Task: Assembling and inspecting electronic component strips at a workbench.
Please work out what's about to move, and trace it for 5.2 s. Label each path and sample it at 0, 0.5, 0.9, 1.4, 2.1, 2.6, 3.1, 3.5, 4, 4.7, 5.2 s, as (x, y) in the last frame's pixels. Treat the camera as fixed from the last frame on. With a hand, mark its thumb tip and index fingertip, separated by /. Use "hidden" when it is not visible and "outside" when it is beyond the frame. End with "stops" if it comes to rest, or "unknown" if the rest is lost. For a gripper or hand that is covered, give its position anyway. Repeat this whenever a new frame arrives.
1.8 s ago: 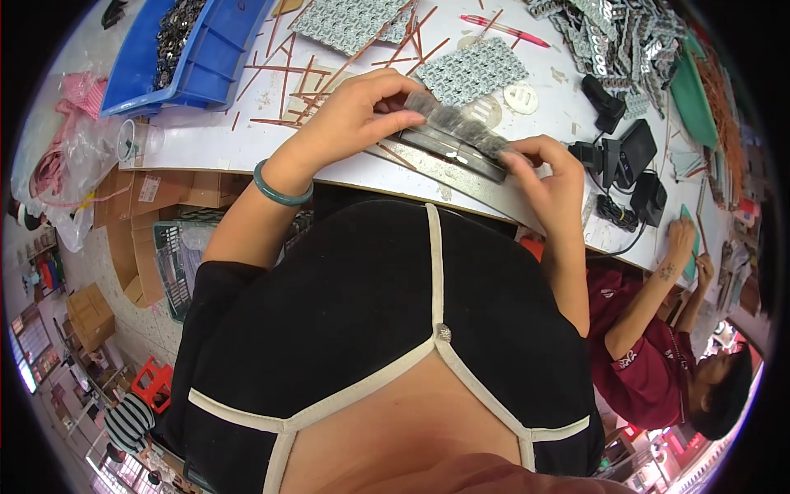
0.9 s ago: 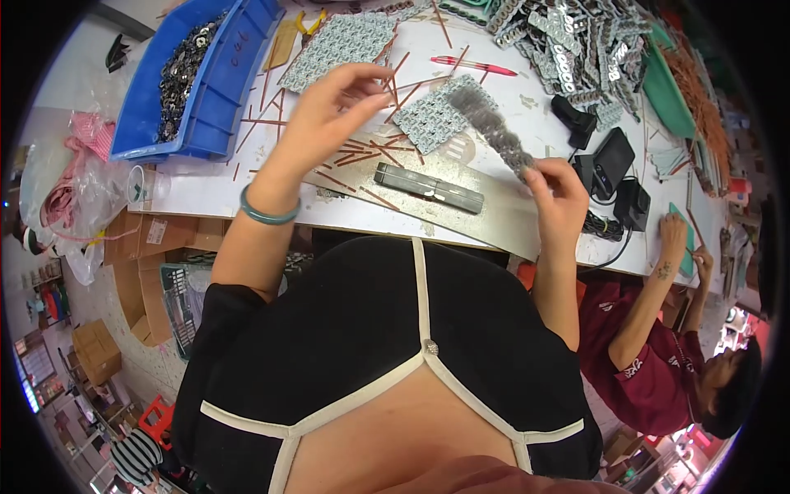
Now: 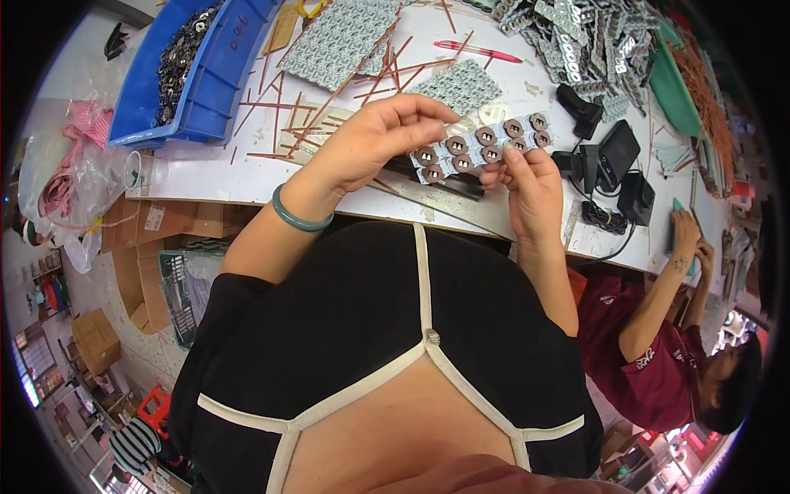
narrow two-row strip of metal discs: (483, 147) (464, 170) (476, 143) (487, 143) (468, 148) (461, 154) (465, 146) (476, 158) (505, 134) (510, 145) (498, 127)
left hand: (436, 129)/(453, 119) (451, 139)/(452, 117) (439, 133)/(437, 114) (447, 157)/(448, 129) (431, 117)/(439, 126) (437, 117)/(452, 136) (455, 121)/(462, 134) (474, 143)/(483, 151) (504, 142)/(501, 123) (506, 163)/(517, 143) (501, 145)/(507, 133)
right hand: (509, 148)/(497, 151) (472, 172)/(469, 163) (496, 177)/(498, 158) (516, 159)/(519, 148) (504, 165)/(504, 157) (486, 167)/(485, 156) (486, 153)/(480, 140) (492, 167)/(489, 158) (508, 163)/(517, 149) (513, 163)/(529, 139) (700, 261)/(702, 258)

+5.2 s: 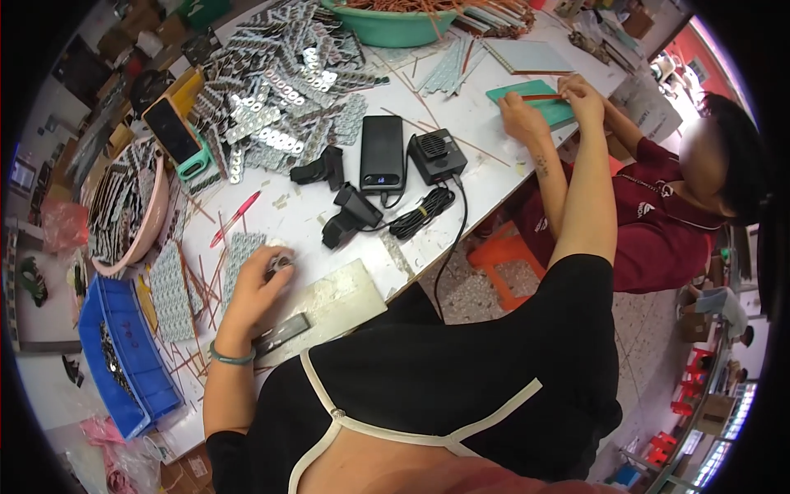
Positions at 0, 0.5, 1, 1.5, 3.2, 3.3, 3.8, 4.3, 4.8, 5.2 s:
long flat reddish-brown strip: (536, 98) (525, 108) (527, 112) (530, 113) (533, 113) (534, 113) (531, 115) (553, 106) hidden hidden
right hand: (567, 93)/(568, 88) (545, 106)/(538, 97) (549, 107)/(547, 103) (551, 110)/(547, 106) (555, 110)/(545, 103) (554, 110)/(545, 103) (550, 113)/(537, 105) (550, 120)/(540, 105) (543, 120)/(539, 103) (558, 121)/(558, 110)

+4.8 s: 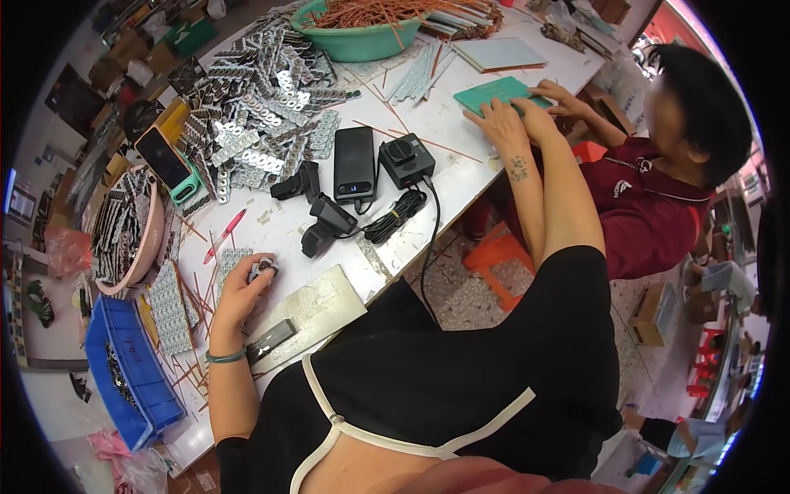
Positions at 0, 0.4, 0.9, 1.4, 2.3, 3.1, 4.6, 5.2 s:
narrow two-row strip of metal discs: (262, 269) (260, 268) (278, 275) (276, 282) (269, 275) (269, 277) (264, 275) (253, 191)
left hand: (270, 275)/(271, 259) (271, 273)/(272, 258) (279, 283)/(281, 263) (272, 290)/(267, 253) (268, 284)/(270, 259) (267, 286)/(270, 265) (263, 283)/(270, 255) (259, 199)/(265, 168)
right hand: (517, 114)/(511, 98) (526, 111)/(525, 100) (384, 241)/(375, 231) (295, 295)/(273, 258) (286, 286)/(270, 263) (281, 288)/(271, 267) (536, 271)/(542, 259) (660, 357)/(668, 351)

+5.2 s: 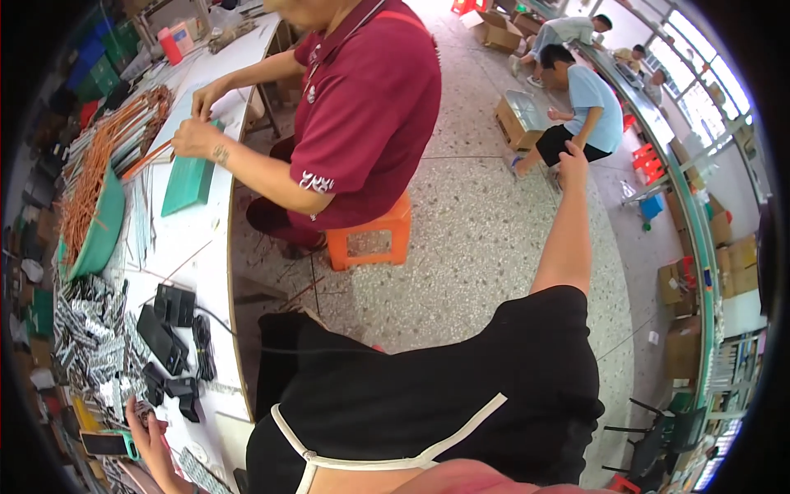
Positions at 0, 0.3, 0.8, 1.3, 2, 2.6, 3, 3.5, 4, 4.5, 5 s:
narrow two-row strip of metal discs: (143, 414) (142, 372) (148, 392) (208, 435) (208, 486) (208, 473) (208, 476) (211, 477) (211, 472) (155, 428) (83, 361)
left hand: (150, 414)/(133, 394) (143, 377)/(127, 352) (154, 402)/(134, 376) (222, 446)/(168, 428) outside/(196, 471) (200, 486)/(197, 467) (204, 488)/(197, 468) (223, 481)/(190, 474) (220, 479)/(195, 469) (219, 482)/(190, 476) (230, 474)/(207, 464)
right hand: (553, 158)/(556, 145) (527, 164)/(535, 149) (392, 267)/(386, 254) (225, 438)/(193, 427) (218, 485)/(197, 486) (219, 470)/(199, 469) (217, 473)/(197, 474) (199, 463)/(207, 471) (203, 456)/(211, 473) (146, 424)/(152, 434) (74, 357)/(79, 354)

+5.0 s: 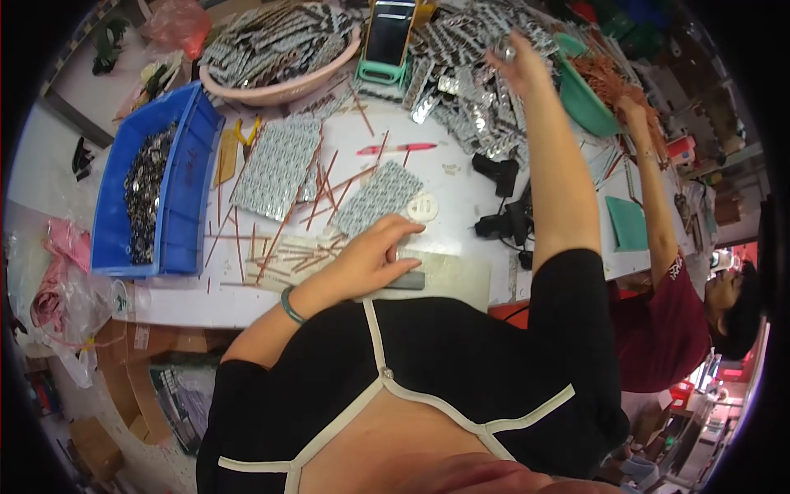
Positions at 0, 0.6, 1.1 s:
small gray sheet of metal components: (377, 196) (373, 198) (430, 219)
left hand: (414, 265)/(425, 232) (411, 265)/(420, 243) (367, 209)/(367, 191)
right hand: (517, 43)/(510, 48) (393, 198)/(411, 167) (444, 230)/(469, 209)

